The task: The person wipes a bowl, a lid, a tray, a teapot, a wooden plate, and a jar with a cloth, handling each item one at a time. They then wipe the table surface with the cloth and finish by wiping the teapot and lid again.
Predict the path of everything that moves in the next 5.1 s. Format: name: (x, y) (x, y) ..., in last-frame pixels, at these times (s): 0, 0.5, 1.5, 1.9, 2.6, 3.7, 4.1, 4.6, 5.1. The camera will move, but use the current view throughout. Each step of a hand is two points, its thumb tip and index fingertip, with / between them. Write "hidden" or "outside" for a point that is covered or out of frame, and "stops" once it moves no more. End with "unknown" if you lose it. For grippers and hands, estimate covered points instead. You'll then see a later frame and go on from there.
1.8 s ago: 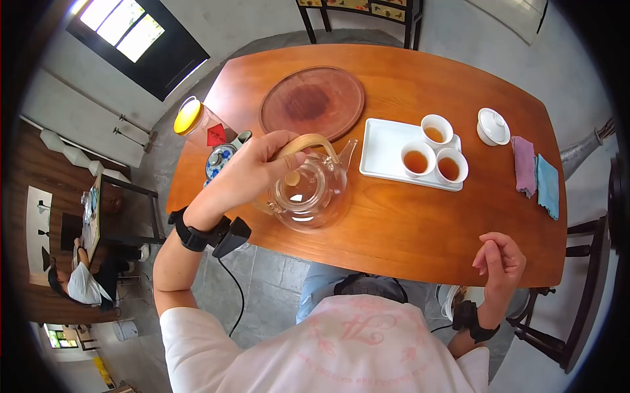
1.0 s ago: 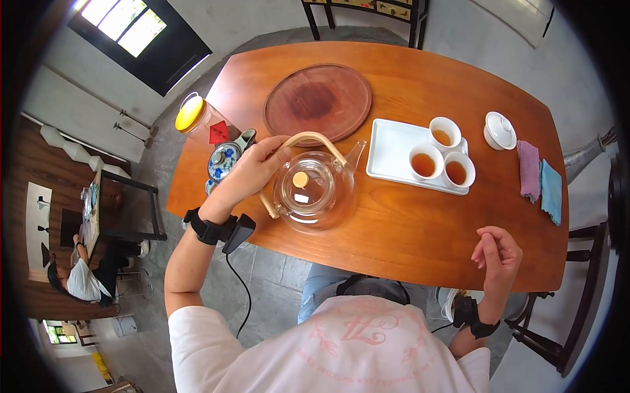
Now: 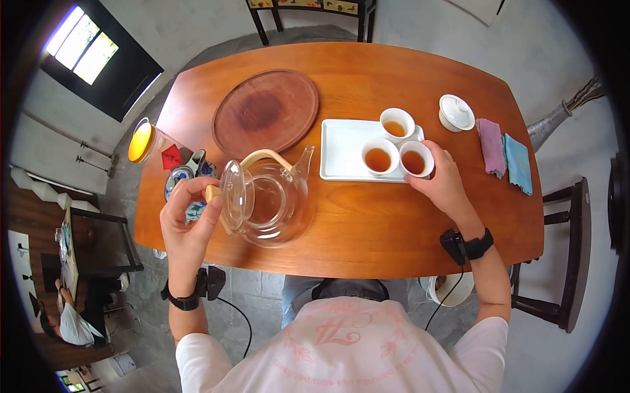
glass teapot lid with wooden knob: (232, 196) (211, 199) (209, 209) (212, 211) (224, 207) (214, 201) (211, 210) (213, 218) (211, 223)
small white teacup: (415, 160) (370, 172) (349, 155) (340, 148) (422, 159) stops
small white teacup: (397, 125) (397, 125) (397, 125) (397, 125) (397, 125) (402, 98) (302, 161) (282, 166) (266, 170)
left hand: (219, 200)/(214, 186) (200, 207)/(196, 196) (196, 216)/(192, 205) (199, 217)/(194, 205) (211, 215)/(207, 204) (203, 210)/(197, 197) (199, 217)/(194, 206) (200, 226)/(193, 214) (198, 230)/(191, 219)
right hand: (408, 176)/(421, 144) (364, 200)/(371, 144) (260, 184)/(246, 177) (344, 168)/(342, 121) (413, 173)/(425, 145) (403, 112)/(398, 77) (310, 179)/(292, 139) (267, 180)/(248, 167) (258, 204)/(247, 188)

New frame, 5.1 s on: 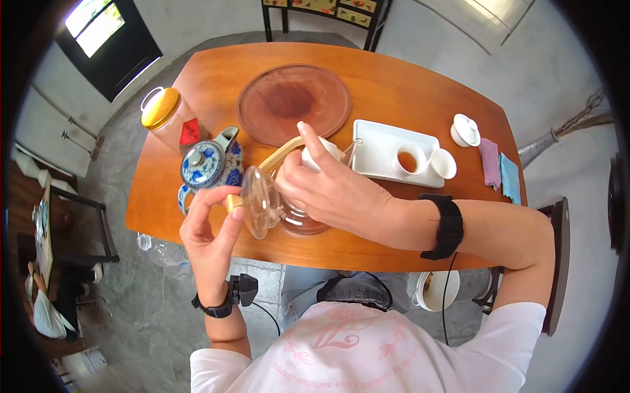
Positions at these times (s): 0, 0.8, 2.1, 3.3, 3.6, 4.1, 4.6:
glass teapot lid with wooden knob: (257, 202) (272, 191) (274, 187) (261, 199) (265, 199) (285, 190) (306, 180)
small white teacup: (321, 154) (380, 127) (387, 128) stops
small white teacup: (409, 160) (409, 160) (387, 152) (333, 151) (345, 149) (417, 141) (413, 145)
left hand: (242, 209)/(236, 195) (266, 194)/(259, 181) (263, 191)/(259, 178) (246, 205)/(239, 190) (253, 205)/(247, 191) (277, 194)/(271, 176) (304, 181)/(302, 165)
right hand: (313, 186)/(303, 168) (384, 146)/(389, 126) (387, 172)/(381, 125) (311, 181)/(301, 171) (349, 172)/(339, 120) (419, 158)/(419, 129) (420, 166)/(418, 136)

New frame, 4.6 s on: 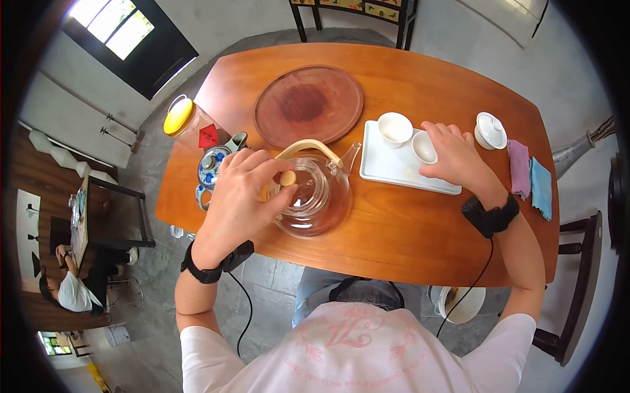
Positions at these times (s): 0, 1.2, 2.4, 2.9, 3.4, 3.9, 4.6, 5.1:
glass teapot with bamboo handle: (311, 196) (311, 196) (297, 186) (291, 86) (304, 81) stops
glass teapot lid with wooden knob: (297, 185) (298, 185) (283, 173) (282, 68) (294, 67) stops
left hand: (288, 187)/(287, 172) (294, 193)/(296, 173) (280, 146)/(276, 146) (288, 36)/(282, 41) (295, 36)/(290, 43) (277, 45)/(275, 46) (313, 87)/(312, 66) (403, 149)/(406, 111)
right hand: (431, 170)/(431, 137) (468, 180)/(470, 167) unknown

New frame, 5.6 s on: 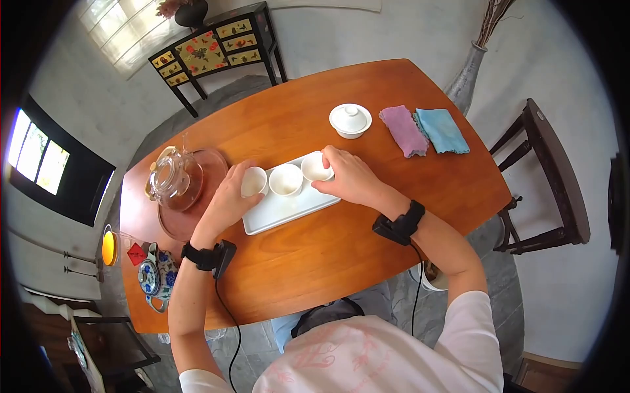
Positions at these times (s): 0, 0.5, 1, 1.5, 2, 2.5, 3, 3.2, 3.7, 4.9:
small white teacup: (317, 168) (318, 169) (318, 169) (318, 169) (323, 159) (331, 142) stops
small white teacup: (253, 182) (252, 183) (251, 183) (251, 183) (256, 172) (268, 154) stops
small white teacup: (285, 181) (285, 181) (285, 181) (285, 181) (292, 170) (302, 153) stops
white rectangular tray: (289, 195) (289, 195) (289, 195) (288, 193) (292, 183) (298, 167) stops
white gaiwan bowl: (350, 125) (350, 125) (348, 124) (345, 121) (353, 112) (342, 181) (273, 243) stops
white gaiwan lid: (350, 118) (350, 118) (348, 117) (345, 115) (352, 107) (338, 175) (271, 241) (270, 240) (283, 216) (348, 210)
left hand: (260, 195)/(253, 164) (260, 208)/(247, 164) (246, 220)/(234, 181) (255, 235)/(253, 227) (262, 224)/(258, 220) (269, 202)/(265, 196) (224, 247)/(219, 231) (237, 261)/(229, 234) (267, 269)/(251, 212) (200, 196)/(201, 187)
right hand: (316, 185)/(330, 167) (348, 128)/(367, 112) (349, 115)/(353, 104) (344, 135)/(343, 102) (353, 124)/(352, 95) (347, 194)/(325, 151) (284, 259)/(258, 227) (281, 262)/(254, 224) (286, 227)/(287, 210) (402, 135)/(407, 130)

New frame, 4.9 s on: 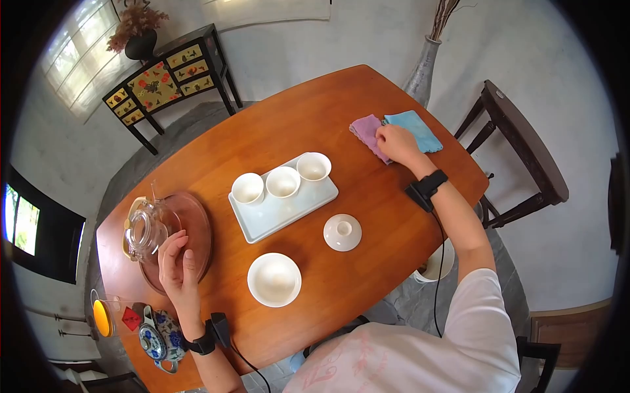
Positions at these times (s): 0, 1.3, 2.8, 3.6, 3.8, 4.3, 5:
white gaiwan bowl: (274, 280) (274, 280) (218, 251) (210, 260) (178, 237) (201, 218) (217, 212)
purple cloth: (370, 135) (408, 117) (246, 249) (263, 216) (208, 189) (199, 199) (232, 212)
left hand: (188, 251)/(186, 241) (192, 255)/(189, 243) (231, 277)/(213, 215) (234, 290)/(180, 231) (164, 277)/(177, 206) (180, 240)/(192, 189) (199, 225)/(185, 198)
right hand: (376, 145)/(379, 138) (412, 106)/(405, 109) (282, 250)/(253, 225) (305, 200)/(273, 162) (257, 173)/(214, 143) (216, 197)/(197, 171) (222, 194)/(233, 182)

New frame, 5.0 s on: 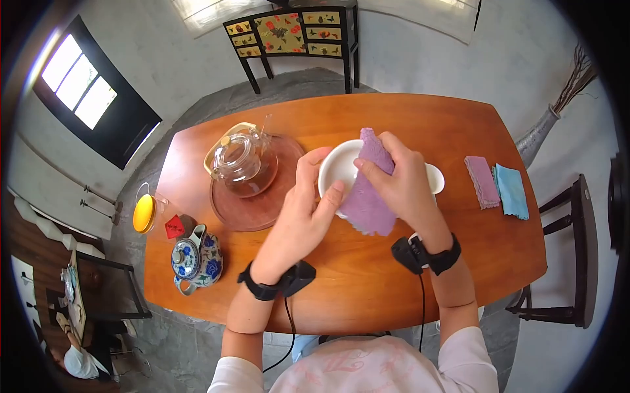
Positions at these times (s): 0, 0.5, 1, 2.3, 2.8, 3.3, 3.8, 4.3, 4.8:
white gaiwan bowl: (352, 177) (349, 178) (334, 173) (331, 189) (305, 179) (335, 186) (348, 182) (343, 179) (351, 186)
purple cloth: (370, 185) (366, 187) (360, 183) (365, 188) (324, 185) (368, 203) (377, 186) (371, 179) (382, 191)
left hand: (328, 179)/(322, 148) (332, 184)/(324, 154) (316, 175)/(309, 135) (302, 165)/(324, 149) (275, 165)/(313, 151) (341, 202)/(325, 176) (339, 227)/(342, 214) (343, 218)/(342, 202) (343, 232)/(344, 213)
right hand: (359, 162)/(373, 157) (358, 159)/(369, 155) (351, 158)/(367, 162) (349, 174)/(357, 163) (335, 203)/(334, 150) (375, 154)/(342, 152) (384, 158)/(353, 137) (398, 171)/(361, 136) (378, 150)/(344, 149)

